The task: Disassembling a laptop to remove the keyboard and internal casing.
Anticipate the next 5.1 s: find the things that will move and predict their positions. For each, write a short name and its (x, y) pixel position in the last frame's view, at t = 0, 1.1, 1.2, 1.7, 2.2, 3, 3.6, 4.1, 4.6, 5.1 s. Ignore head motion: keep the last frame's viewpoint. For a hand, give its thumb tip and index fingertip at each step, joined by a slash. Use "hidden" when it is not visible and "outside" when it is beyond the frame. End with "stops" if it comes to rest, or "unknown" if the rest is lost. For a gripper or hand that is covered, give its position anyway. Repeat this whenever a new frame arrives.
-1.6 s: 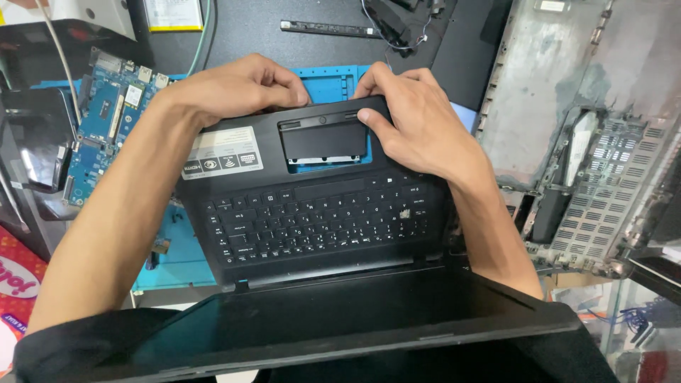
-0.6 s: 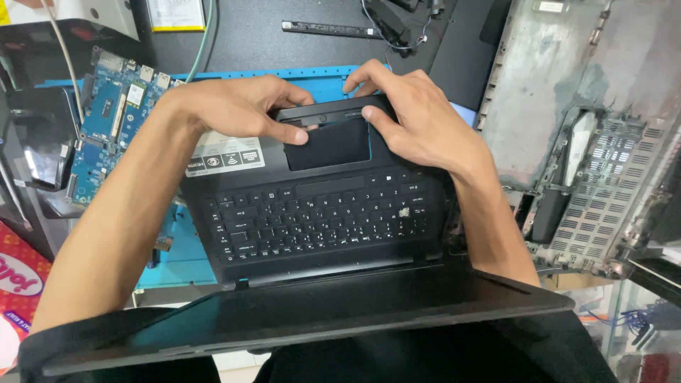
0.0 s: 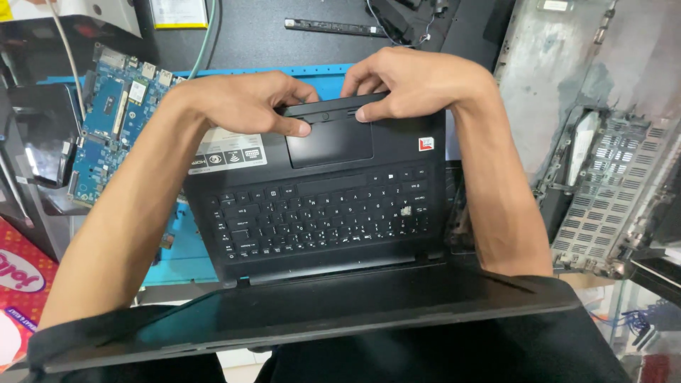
left hand: (309, 137)/(310, 131) (287, 140)/(302, 132) (300, 117)/(311, 116) (301, 141)/(316, 106) (295, 156)/(319, 107) (305, 138)/(311, 118) (304, 139)/(299, 132) (300, 145)/(306, 124) (307, 142)/(310, 112) (324, 163)/(319, 118)
right hand: (359, 116)/(351, 96) (373, 144)/(341, 115) (373, 143)/(348, 118) (369, 135)/(331, 105) (357, 130)/(337, 115) (354, 113)/(349, 106) (351, 110)/(344, 107) (375, 140)/(329, 104) (353, 134)/(350, 117) (348, 122)/(354, 117)

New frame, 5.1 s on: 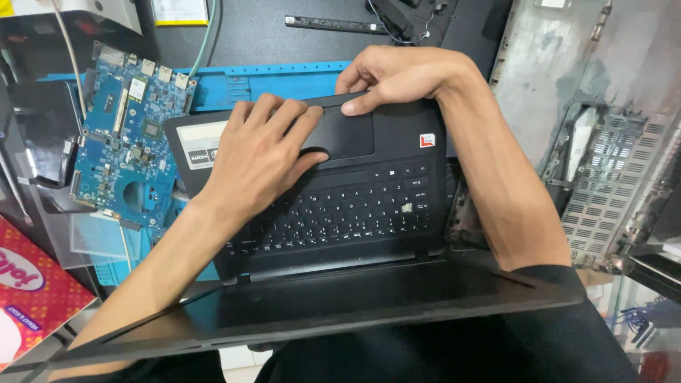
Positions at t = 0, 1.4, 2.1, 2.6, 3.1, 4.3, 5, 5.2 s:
black laptop keyboard casing with screen: (320, 209) (321, 208) (318, 208) (320, 207) (319, 208) (317, 205) (313, 221) (318, 240)
touchpad module: (338, 135) (341, 138) (334, 139) (332, 138) (332, 139) (334, 134) (327, 145) (341, 171)
left hand: (321, 160)/(315, 114) (323, 144)/(315, 117) (318, 131)/(311, 114) (310, 139)/(303, 114) (301, 130)/(283, 113) (226, 158)/(224, 136) outside/(244, 336) outside/(254, 382)
right hand: (345, 118)/(350, 113) (344, 109)/(343, 112) (355, 130)/(362, 105) (355, 120)/(363, 106) (359, 112)/(369, 98) (337, 109)/(348, 99) (341, 146)/(347, 110) (356, 174)/(363, 132)

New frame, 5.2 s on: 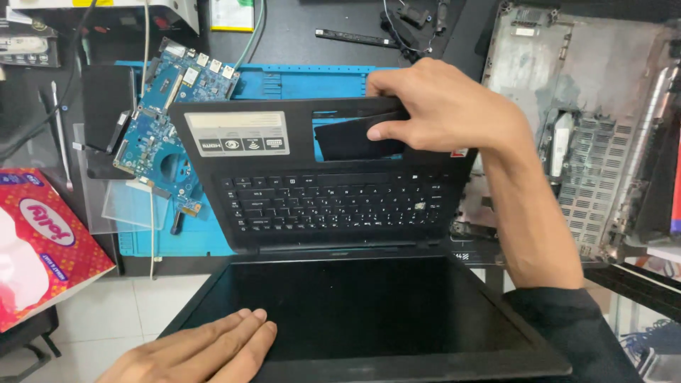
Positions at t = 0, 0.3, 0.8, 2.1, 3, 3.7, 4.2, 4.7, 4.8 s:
black laptop keyboard casing with screen: (332, 200) (324, 193) (299, 129) (337, 154) (339, 140) stops
touchpad module: (356, 139) (387, 174) (397, 176) (364, 154) (354, 169) stops
left hand: (240, 364)/(266, 328) (268, 379)/(287, 342) (286, 246)/(309, 217) (299, 253)/(296, 236) (333, 181)/(326, 178) (326, 191)/(316, 189) (324, 190)/(316, 182) stops
right hand: (370, 142)/(377, 106) (414, 158)/(430, 115) (453, 168)/(452, 160) (411, 217)/(398, 205) (372, 230)/(367, 223) (384, 195)/(380, 186) (382, 199)/(377, 188) (381, 196)/(382, 190) (382, 195)/(384, 189)

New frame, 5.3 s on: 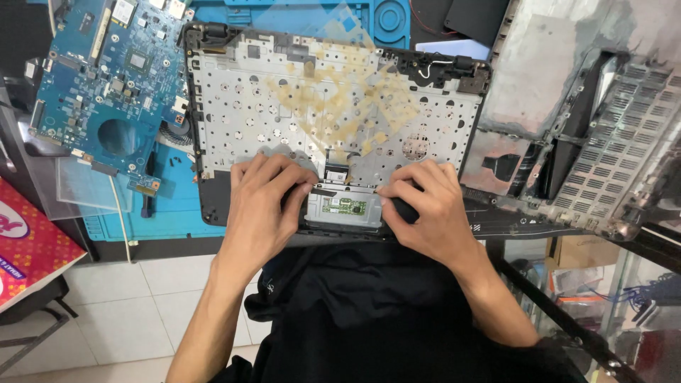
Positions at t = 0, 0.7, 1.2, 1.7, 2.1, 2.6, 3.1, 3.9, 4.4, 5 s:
black laptop keyboard casing with screen: (334, 131) (334, 131) (334, 131) (342, 140) (345, 137) (351, 120) (347, 115) (368, 128) stops
touchpad module: (344, 206) (347, 205) (368, 217) (368, 217) (368, 217) (368, 217) (368, 217) (384, 195) (380, 185) (380, 185)
laptop bottom cover with vents: (579, 109) (579, 109) (579, 109) (579, 109) (625, 77) (617, 95) stops
left hand: (307, 185)/(312, 181) (316, 181)/(307, 173) (313, 182)/(303, 175) (239, 127)/(194, 106) (239, 128)/(189, 104) (221, 123)/(190, 105) (221, 117)/(179, 90) (350, 198)/(348, 159) (177, 136)/(124, 98) (128, 128)/(35, 99)
right hand: (386, 196)/(385, 189) (380, 198)/(378, 193) (387, 192)/(393, 187) (458, 137)/(512, 85) (456, 132)/(521, 78) (491, 80)/(538, 25) (479, 49)/outside (407, 182)/(402, 163) (393, 211)/(401, 165) (394, 218)/(391, 176)

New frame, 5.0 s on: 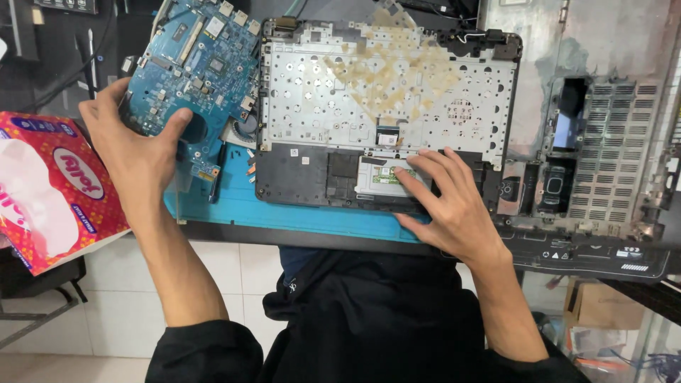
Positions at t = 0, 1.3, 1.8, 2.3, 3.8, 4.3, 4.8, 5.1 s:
black-handled screwdriver: (217, 179) (190, 215) (202, 242) (318, 164) (349, 94) (348, 93) (338, 94) (332, 88)
left hand: (189, 124)/(130, 92) (182, 238)/(173, 239) (168, 266)/(163, 261) (282, 166)/(281, 157) (319, 98)/(315, 89) (323, 97)/(316, 85) (307, 100)/(299, 95) (298, 93)/(289, 93)
right hand: (401, 215)/(398, 171) (407, 220)/(402, 179) (405, 217)/(400, 179) (391, 181)/(394, 154) (404, 110)/(402, 95) (402, 116)/(402, 103) (408, 102)/(409, 93) (415, 95)/(416, 85)

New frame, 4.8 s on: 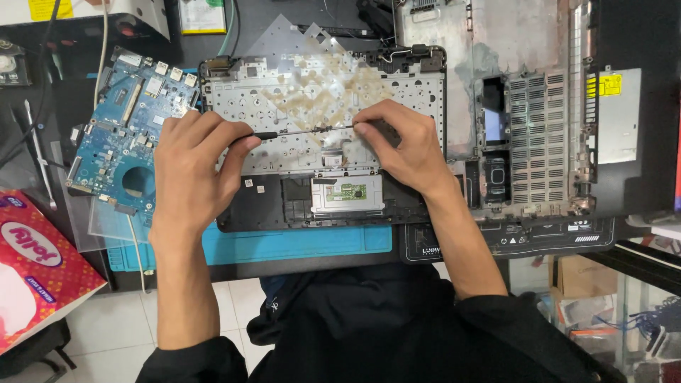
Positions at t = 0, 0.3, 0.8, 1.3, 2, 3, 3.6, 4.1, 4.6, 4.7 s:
black-handled screwdriver: (285, 134) (278, 129) (281, 131) (288, 171) (306, 170) hidden hidden (288, 161) stops
left hand: (258, 142)/(249, 139) (249, 137)/(239, 138) (251, 138)/(241, 137) (268, 183)/(248, 175) (255, 206)/(271, 184) (289, 198)/(295, 172) (249, 192)/(271, 157) (226, 171)/(240, 156) stops
right hand: (358, 130)/(358, 122) (363, 123)/(363, 114) (364, 122)/(365, 115) (347, 165)/(342, 145) (348, 182)/(339, 179) (351, 184)/(339, 175) (354, 176)/(348, 172) (367, 176)/(365, 163) stops

